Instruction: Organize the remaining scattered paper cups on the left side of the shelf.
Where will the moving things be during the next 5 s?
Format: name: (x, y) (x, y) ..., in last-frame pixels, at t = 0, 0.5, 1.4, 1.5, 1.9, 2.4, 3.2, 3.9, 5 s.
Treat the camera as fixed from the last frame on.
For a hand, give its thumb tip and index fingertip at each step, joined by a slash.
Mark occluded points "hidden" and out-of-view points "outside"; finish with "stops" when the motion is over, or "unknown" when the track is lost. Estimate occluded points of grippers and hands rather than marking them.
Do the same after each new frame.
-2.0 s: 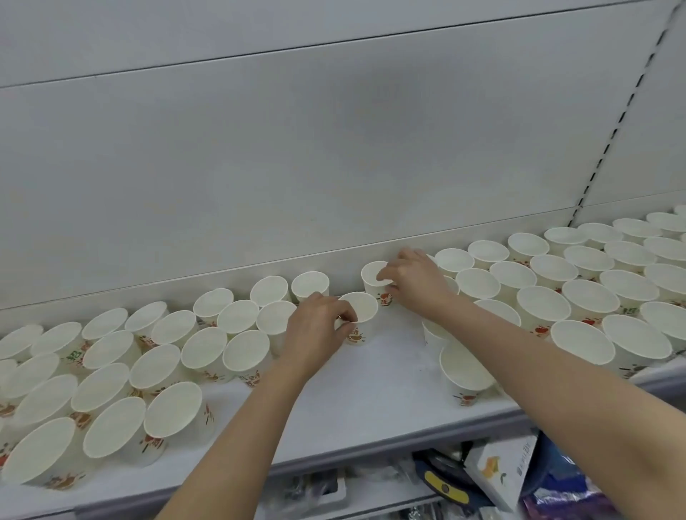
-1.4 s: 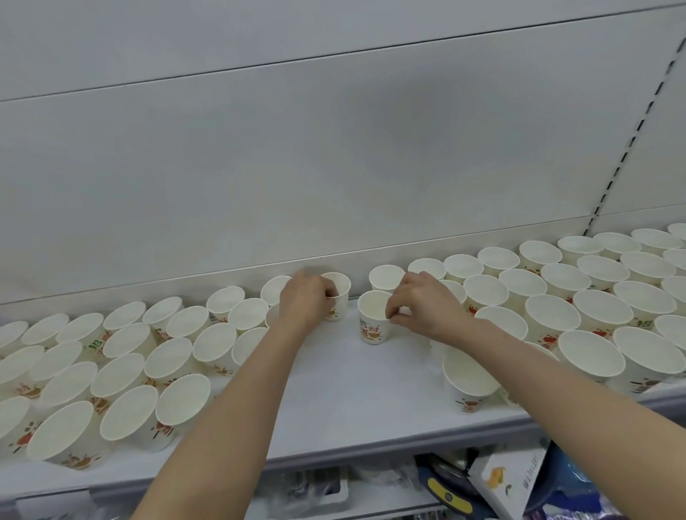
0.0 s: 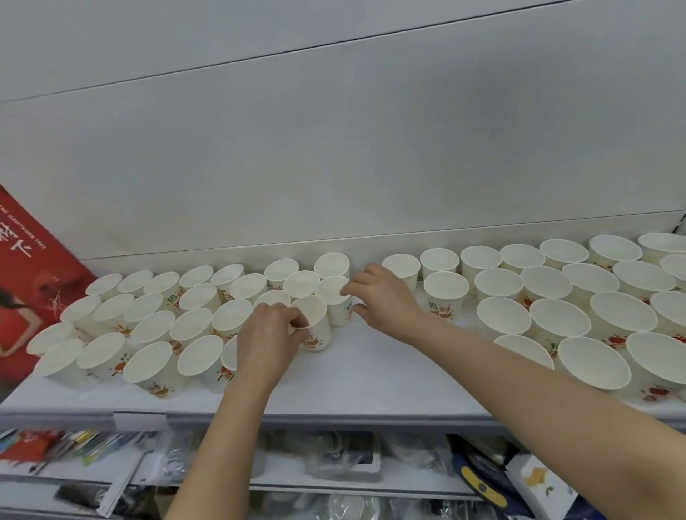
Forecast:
white printed paper cup: (332, 267) (332, 267) (332, 267) (332, 267) (332, 267) (332, 267) (353, 290) (462, 374) (479, 363)
white printed paper cup: (334, 298) (386, 303) (448, 323) (447, 323) (451, 322) stops
white printed paper cup: (312, 322) (354, 312) (408, 300) (408, 301) (408, 294) stops
white printed paper cup: (301, 285) (301, 285) (301, 285) (301, 285) (301, 285) (307, 290) (325, 282) (406, 334) (410, 330)
white printed paper cup: (232, 356) (232, 356) (232, 356) (232, 356) (232, 356) (232, 356) (232, 356) (232, 356) (252, 357)
left hand: (307, 328)/(304, 327) (344, 317)/(345, 317) (403, 305)/(405, 303) (409, 306)/(411, 297) (343, 330)/(344, 317) (306, 297)/(305, 291) (318, 285)/(321, 285) (401, 341)/(403, 334) (283, 361)/(278, 342)
right hand: (363, 311)/(351, 297) (395, 308)/(394, 308) (457, 343)/(456, 336) (451, 341)/(453, 331) (417, 344)/(421, 335) (356, 288)/(352, 286) (356, 291)/(354, 290) (462, 386)/(465, 383) (399, 382)/(400, 373)

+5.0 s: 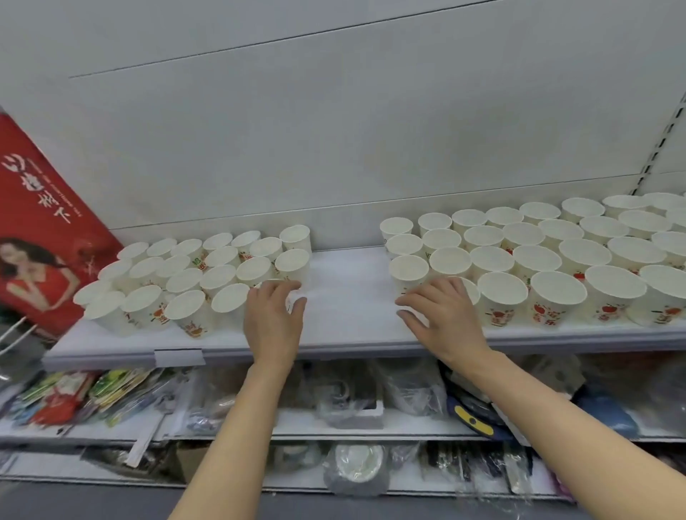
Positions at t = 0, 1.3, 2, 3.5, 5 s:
white printed paper cup: (293, 266) (341, 283) (359, 240) stops
white printed paper cup: (277, 293) (288, 282) (330, 244) stops
white printed paper cup: (190, 313) (190, 313) (190, 313) (192, 306) (353, 303)
white printed paper cup: (232, 303) (232, 303) (232, 303) (235, 302) (414, 300)
left hand: (302, 297)/(297, 283) (293, 286)/(290, 284) (331, 249)/(332, 246) (209, 314)/(179, 303) (370, 317)/(360, 288)
right hand: (400, 305)/(401, 300) (342, 282)/(343, 280) (379, 245)/(370, 242) (215, 313)/(246, 285) (407, 315)/(410, 305)

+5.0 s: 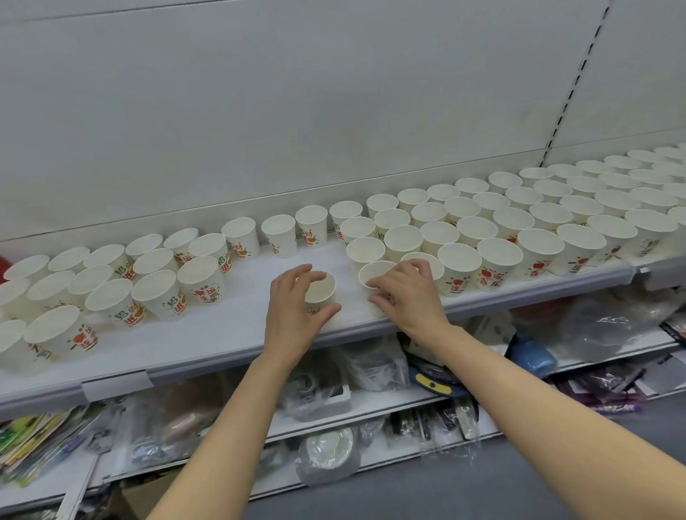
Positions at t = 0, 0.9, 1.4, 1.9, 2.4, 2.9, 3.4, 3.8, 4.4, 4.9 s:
white printed paper cup: (318, 292) (307, 289) (318, 293) (322, 251) stops
white printed paper cup: (377, 280) (381, 282) (377, 283) (373, 274) (362, 277) stops
white printed paper cup: (159, 294) (159, 294) (159, 294) (159, 294) (159, 294) (159, 294) (159, 294) (159, 294) (171, 289) (240, 267)
white printed paper cup: (202, 280) (202, 280) (202, 280) (202, 280) (202, 280) (202, 280) (202, 280) (203, 279) (204, 277) (274, 257)
left hand: (337, 303)/(323, 275) (380, 288)/(377, 282) (322, 314)/(312, 290) (319, 255)/(315, 252) (270, 237)/(275, 227) (286, 229)/(284, 234) (244, 237)/(249, 236) (247, 231)/(244, 219) (168, 294)/(166, 292) (240, 265)/(241, 264)
right hand: (372, 295)/(374, 285) (420, 284)/(414, 277) (396, 293)/(392, 274) (378, 290)/(374, 283) (325, 210)/(321, 209) (309, 217)/(309, 224) (289, 225)/(284, 219) (285, 225)/(282, 222) (214, 288)/(204, 279) (277, 271)/(275, 265)

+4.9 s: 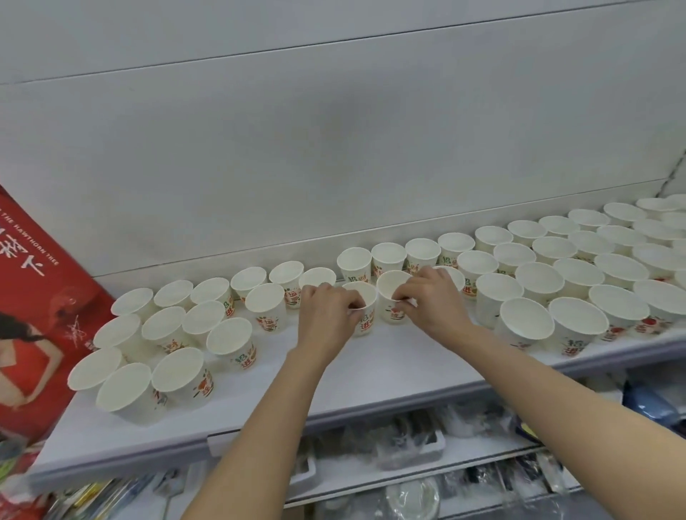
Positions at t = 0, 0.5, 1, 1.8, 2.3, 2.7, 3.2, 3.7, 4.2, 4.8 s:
white printed paper cup: (233, 342) (233, 342) (233, 342) (239, 337) (249, 352) (182, 432) (146, 446) (322, 369) (401, 337) (404, 328)
white printed paper cup: (182, 375) (182, 375) (182, 375) (182, 375) (182, 375) (188, 369) (198, 370) (389, 359) (454, 333) (451, 317)
left hand: (363, 305)/(362, 304) (370, 262)/(371, 257) (394, 259)/(396, 259) (253, 331)/(235, 322) (248, 359)/(245, 357) (162, 448)/(163, 445) (155, 448)/(119, 422) (335, 366)/(299, 331) (424, 344)/(402, 305) (418, 341)/(416, 335)
right hand: (398, 311)/(399, 305) (419, 253)/(417, 252) (422, 251)/(420, 256) (334, 297)/(329, 289) (296, 320)/(296, 317) (192, 394)/(188, 366) (180, 396)/(201, 378) (379, 365)/(390, 331) (448, 349)/(469, 312) (462, 338)/(467, 335)

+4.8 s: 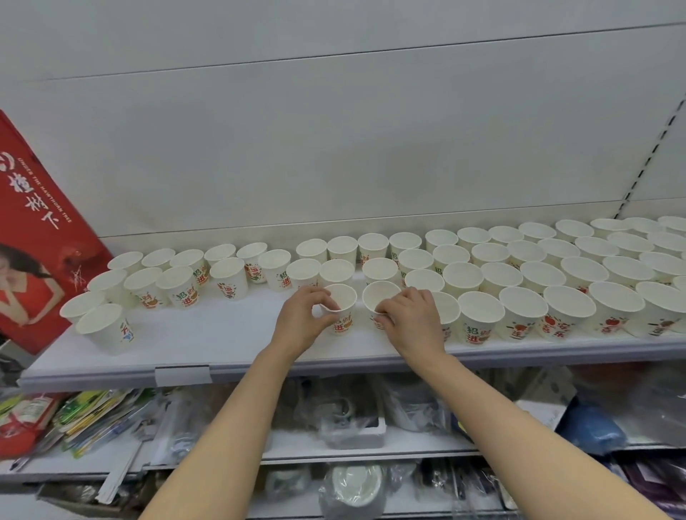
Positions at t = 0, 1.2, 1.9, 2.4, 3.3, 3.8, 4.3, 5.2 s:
white printed paper cup: (444, 314) (444, 314) (444, 314) (444, 314) (439, 318) (432, 322) stops
white printed paper cup: (105, 327) (105, 327) (105, 327) (105, 327) (105, 327) (105, 327) (105, 327) (54, 339)
left hand: (340, 315)/(337, 309) (360, 269)/(336, 252) (351, 313)/(339, 272) (364, 304)/(342, 264) (440, 322)/(436, 313) (358, 310)/(338, 277) (345, 303)/(323, 275) (69, 336)/(32, 337)
right hand: (380, 318)/(382, 315) (359, 269)/(385, 260) (369, 313)/(376, 277) (380, 299)/(394, 264) (475, 325)/(471, 321) (381, 310)/(387, 274) (358, 303)/(373, 267) (120, 340)/(133, 318)

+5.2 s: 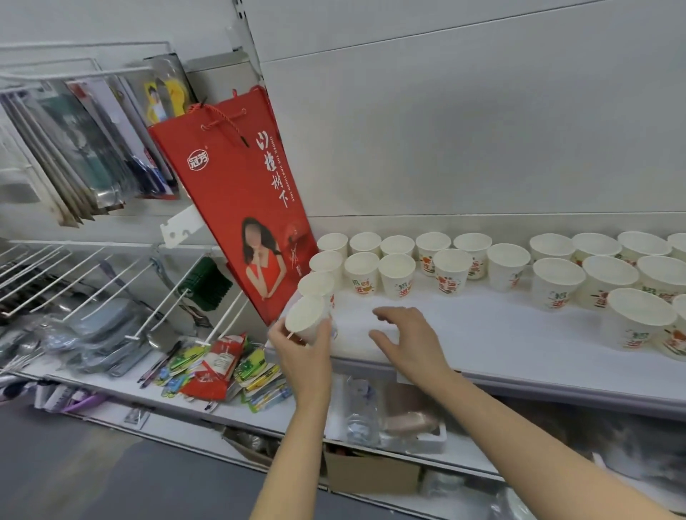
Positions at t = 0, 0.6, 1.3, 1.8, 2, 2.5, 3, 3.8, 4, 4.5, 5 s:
white printed paper cup: (309, 319) (246, 350) (506, 338) (608, 344) (601, 348) (635, 356) (661, 358) (666, 357) (670, 357) hidden hidden
white printed paper cup: (317, 287) (313, 290) (585, 344) outside outside outside outside outside outside outside hidden
left hand: (327, 320)/(294, 315) (245, 338)/(238, 332) (535, 344)/(492, 303) (638, 371)/(593, 308) (629, 376)/(603, 315) (652, 365)/(646, 358) (677, 376)/(676, 358) (677, 363)/(668, 349) outside/(677, 346) (479, 323)/(467, 307) (397, 281)/(395, 278)
right hand: (370, 330)/(374, 307) (300, 300)/(330, 280) (556, 345)/(607, 315) (654, 374)/outside outside outside outside outside outside (590, 332)/(588, 328) (492, 295)/(487, 286)

